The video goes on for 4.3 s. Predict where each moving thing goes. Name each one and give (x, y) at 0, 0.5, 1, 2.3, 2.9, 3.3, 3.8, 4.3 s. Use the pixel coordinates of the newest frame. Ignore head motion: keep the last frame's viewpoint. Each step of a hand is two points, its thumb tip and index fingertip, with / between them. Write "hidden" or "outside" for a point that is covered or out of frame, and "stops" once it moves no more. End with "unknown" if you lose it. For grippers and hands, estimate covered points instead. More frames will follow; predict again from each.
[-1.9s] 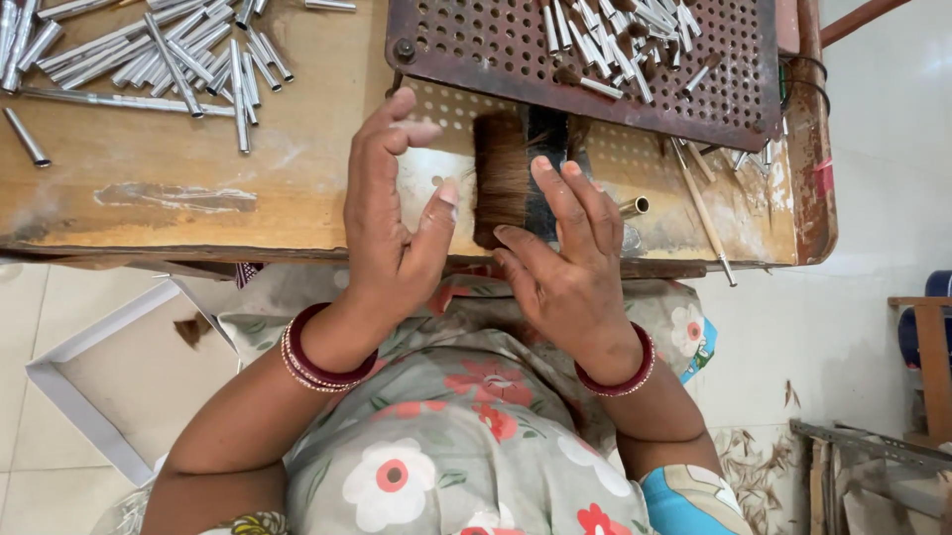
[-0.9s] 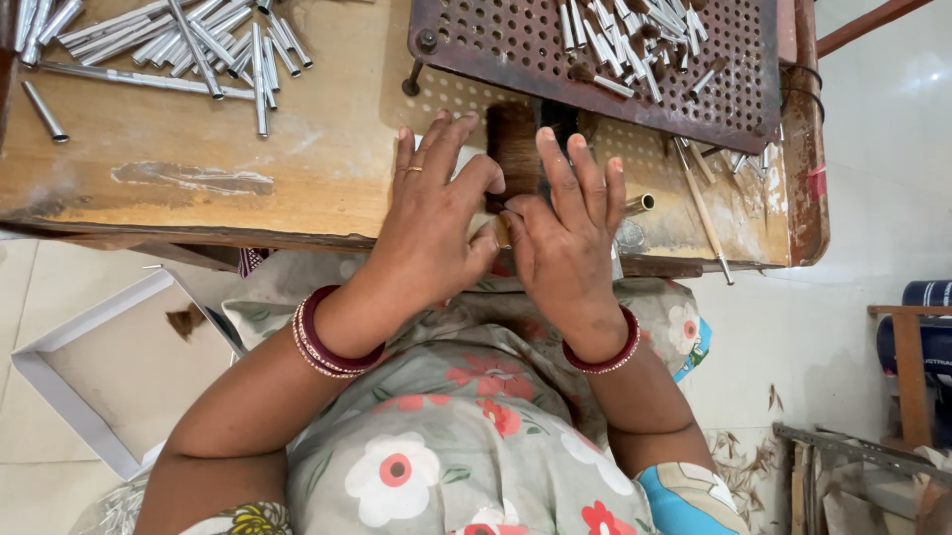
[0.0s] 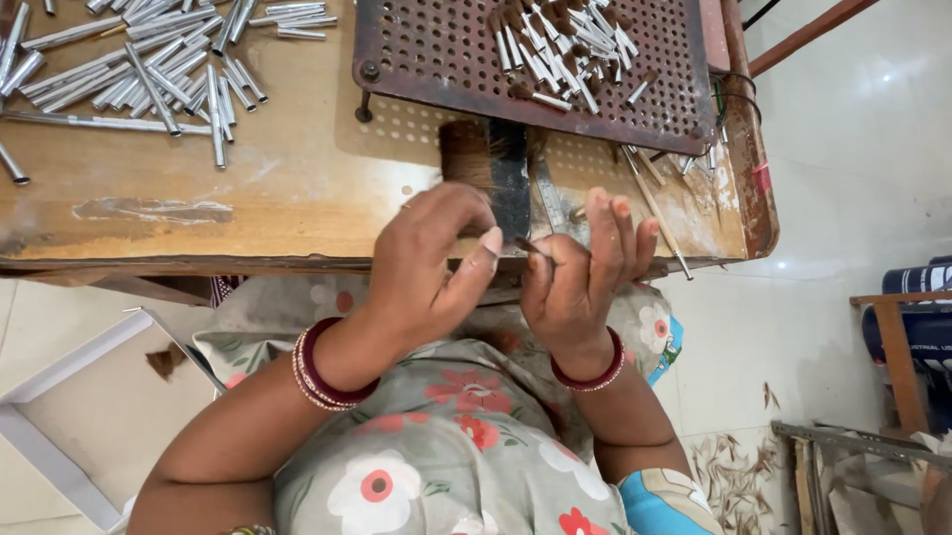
short brass tube mould: (580, 214) (580, 214) hidden (603, 205) (609, 204) (616, 207) (605, 202) (602, 202)
small tuft of brown hair: (527, 245) (545, 272) (605, 206) hidden hidden hidden hidden hidden
left hand: (493, 239)/(484, 224) (548, 277)/(534, 283) (586, 216)/(615, 145) (470, 143)/(453, 138) (448, 152)/(426, 152) (448, 151)/(430, 163) (443, 155)/(423, 154) (445, 157)/(425, 155)
right hand: (538, 251)/(551, 241) (548, 286)/(554, 272) (623, 202)/(616, 202) (580, 210)/(603, 190) (571, 213)/(600, 207) (583, 208)/(611, 205) (570, 206)/(601, 204) (598, 193)/(614, 185)

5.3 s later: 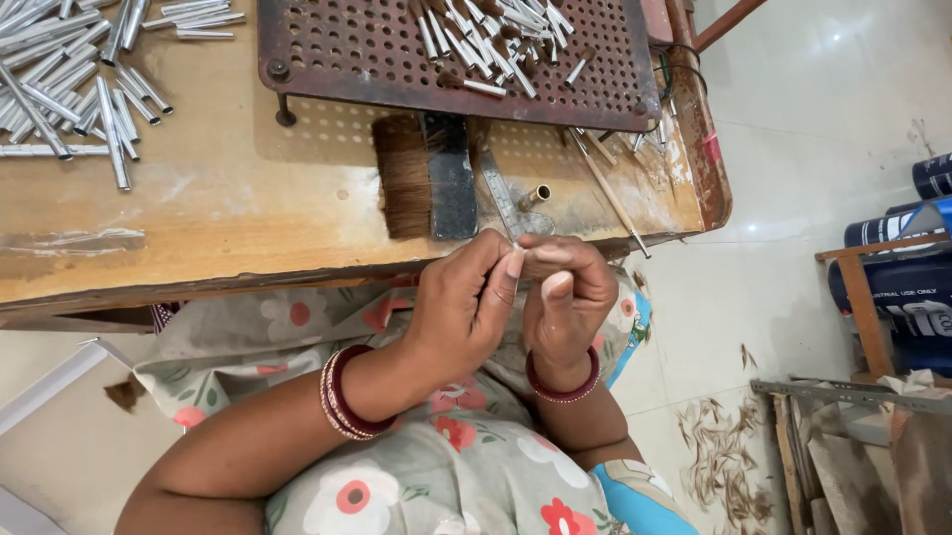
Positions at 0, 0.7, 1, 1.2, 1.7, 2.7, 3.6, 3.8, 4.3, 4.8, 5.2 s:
thin wooden stick with metal tip: (608, 192) (608, 192) (608, 192) (608, 192) (608, 192) (608, 192) (608, 192) (608, 192) (608, 192) (605, 225) (517, 290)
silver metal ferrule: hidden hidden hidden hidden (510, 298) (498, 287) (484, 294) (488, 300) (484, 294) (413, 239) (424, 238)
small tuft of brown hair: (521, 248) (540, 271) (550, 264) (555, 265) (530, 279) (519, 289) (520, 293) (521, 299) hidden hidden hidden
left hand: (517, 257)/(506, 270) (365, 153)/(351, 154) (219, 39)/(227, 37) (219, 44)/(218, 23) (489, 287)/(492, 277) (480, 292)/(481, 274) (469, 299)/(472, 282) (481, 308)/(478, 288) (484, 310)/(474, 282) (419, 247)/(420, 244) (426, 252)/(431, 250)
right hand: (560, 282)/(546, 256) (564, 281)/(567, 262) (568, 268)/(572, 251) (574, 262)/(575, 252) (546, 281)/(547, 267) (528, 294)/(530, 281) (540, 337)/(559, 254) (519, 395)/(552, 267) (507, 320)/(509, 296) (612, 239)/(621, 235) (531, 300)/(541, 290)

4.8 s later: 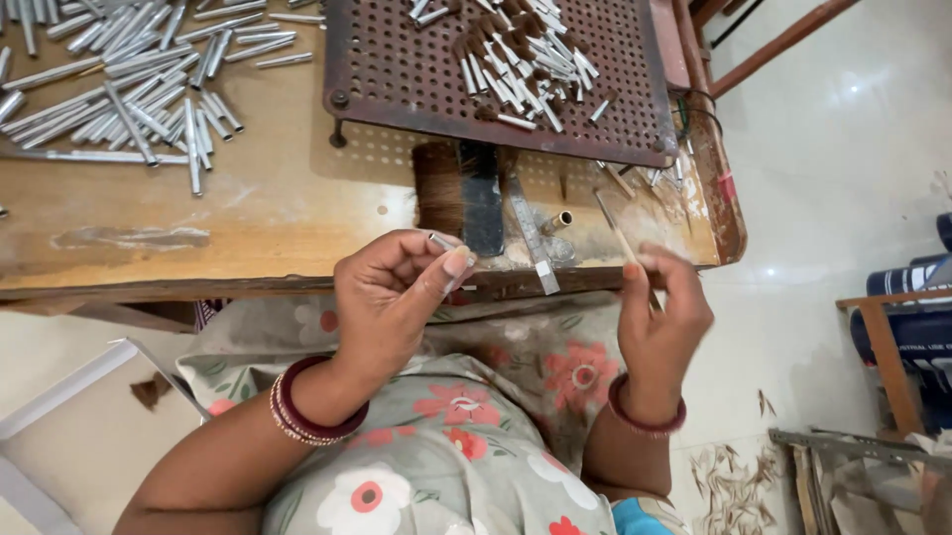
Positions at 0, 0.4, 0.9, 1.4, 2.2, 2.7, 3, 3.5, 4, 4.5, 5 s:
thin wooden stick with metal tip: (626, 248) (539, 303) (606, 223) (641, 198) stops
silver metal ferrule: (448, 247) (457, 246) (465, 261) (527, 318) (524, 319) (534, 328) (572, 322) (569, 320) (555, 321) (533, 246) hidden
small tuft of brown hair: hidden hidden (441, 248) hidden hidden hidden (570, 297) (561, 300) (549, 300) (521, 224) hidden
left hand: (452, 254)/(453, 252) (459, 259)/(463, 258) (462, 270)/(462, 269) (512, 318)/(508, 296) (509, 325)/(503, 306) (525, 340)/(526, 332) (540, 341)/(537, 311) (523, 356)/(509, 337) (550, 332)/(551, 317) (479, 250)/(481, 234) (456, 268)/(465, 199)
right hand: (633, 261)/(641, 258) (552, 314)/(563, 305) (615, 244)/(622, 232) (526, 330)/(533, 306) (514, 333)/(526, 321) (525, 357)/(556, 338) (568, 341)/(587, 323) (578, 331)/(578, 317) (570, 339)/(593, 335) (538, 254)/(548, 240) (515, 231)/(526, 216)

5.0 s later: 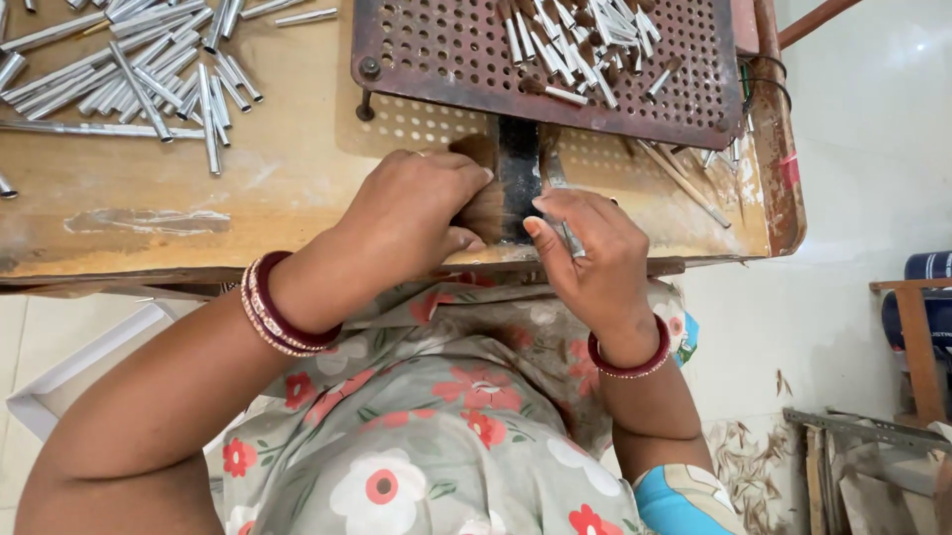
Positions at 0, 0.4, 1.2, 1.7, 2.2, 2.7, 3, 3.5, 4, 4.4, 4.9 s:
small tuft of brown hair: hidden hidden (468, 211) (501, 210) (522, 245) (528, 238) (562, 269) (609, 219) hidden hidden hidden
left hand: (468, 254)/(481, 179) (483, 230)/(467, 141) (457, 231)/(448, 185) (457, 234)/(451, 213) (523, 257)/(507, 262) (514, 242)/(503, 257) (563, 280)/(548, 282) (594, 226)/(622, 151) (567, 223)/(612, 152) (472, 150)/(446, 126) (434, 153)/(417, 158)
right hand: (534, 218)/(547, 201) (603, 238)/(556, 146) (477, 212)/(483, 213) (512, 214)/(521, 209) (526, 274)/(538, 245) (586, 234)/(627, 197) (559, 296)/(569, 271) (624, 207)/(619, 209) (586, 244)/(620, 190) (578, 221)/(613, 194) (576, 213)/(601, 211)

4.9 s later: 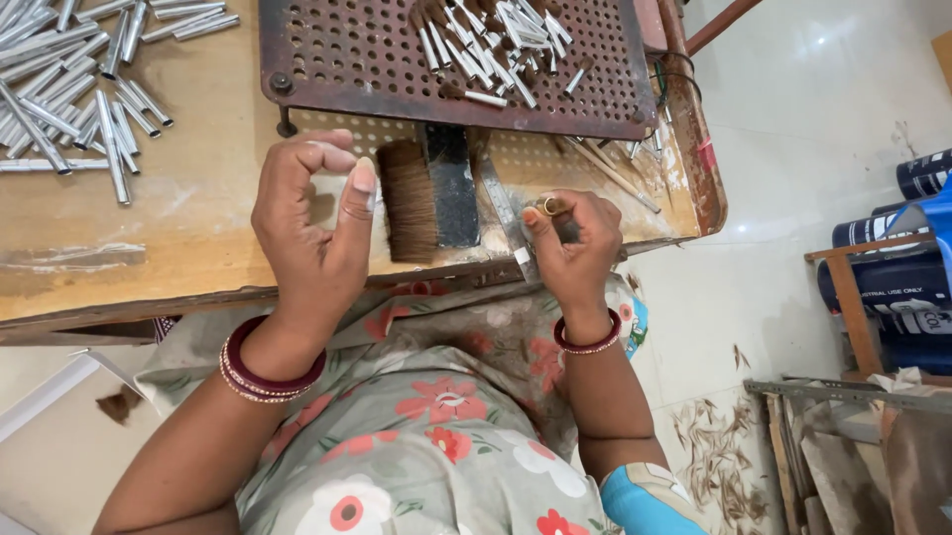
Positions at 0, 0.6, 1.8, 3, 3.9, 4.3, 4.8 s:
short brass tube mould: (549, 208) (546, 201) (528, 203) stops
small tuft of brown hair: hidden hidden (522, 257) (545, 271) (521, 300) (519, 309) hidden
left hand: (363, 167)/(347, 172) (361, 166)/(348, 176) (518, 265)/(505, 278) (169, 116)/(148, 80) (472, 303)/(473, 287) (474, 308)/(477, 290) (470, 318)/(467, 300)
right hand: (519, 212)/(543, 207) (523, 205)/(547, 202) (549, 291)/(544, 258) (553, 276)/(560, 262) (546, 299)/(531, 285) (534, 310)/(531, 296) (490, 356)/(516, 289)

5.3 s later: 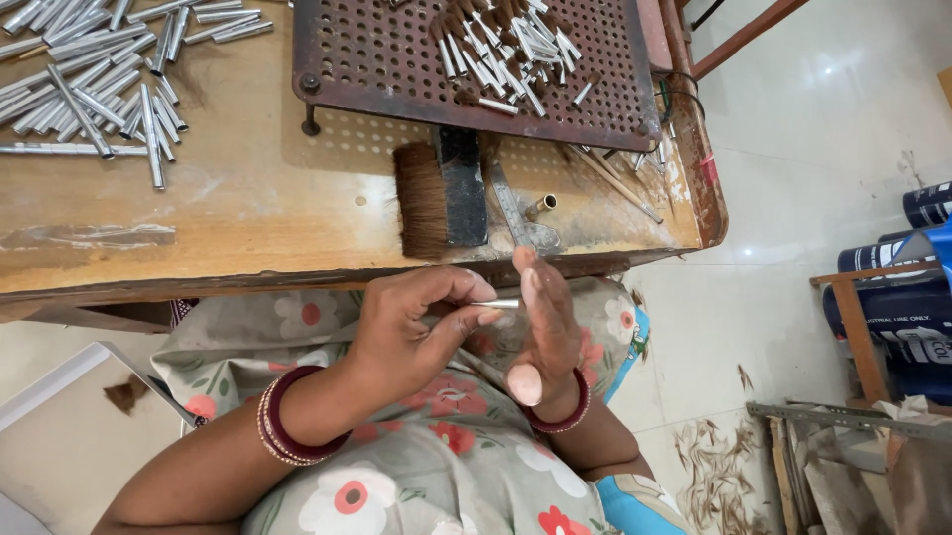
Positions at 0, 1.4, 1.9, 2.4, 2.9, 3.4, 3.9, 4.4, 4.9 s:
thin wooden stick with metal tip: (616, 184) (518, 299) (514, 283) (593, 194) stops
silver metal ferrule: (495, 303) (413, 231) (417, 247) (485, 307) (479, 323) (485, 325) (502, 322) (547, 301) (551, 297)
small tuft of brown hair: hidden hidden (394, 234) (468, 293) (476, 298) (484, 303) (492, 308) (538, 281) (540, 278)
left hand: (485, 309)/(482, 297) (411, 240)/(415, 233) (419, 255)/(418, 261) (478, 316)/(477, 297) (445, 297)/(453, 301) (450, 296)/(455, 302) (500, 336)/(488, 327) (500, 348)/(485, 325) (515, 348)/(493, 327)
right hand: (530, 378)/(543, 270) (530, 308)/(538, 294) (531, 293)/(539, 278) (485, 325)/(497, 291) (483, 338)/(494, 317) (488, 345)/(500, 322) (498, 357)/(516, 341) (552, 311)/(552, 298) (563, 307)/(562, 291)

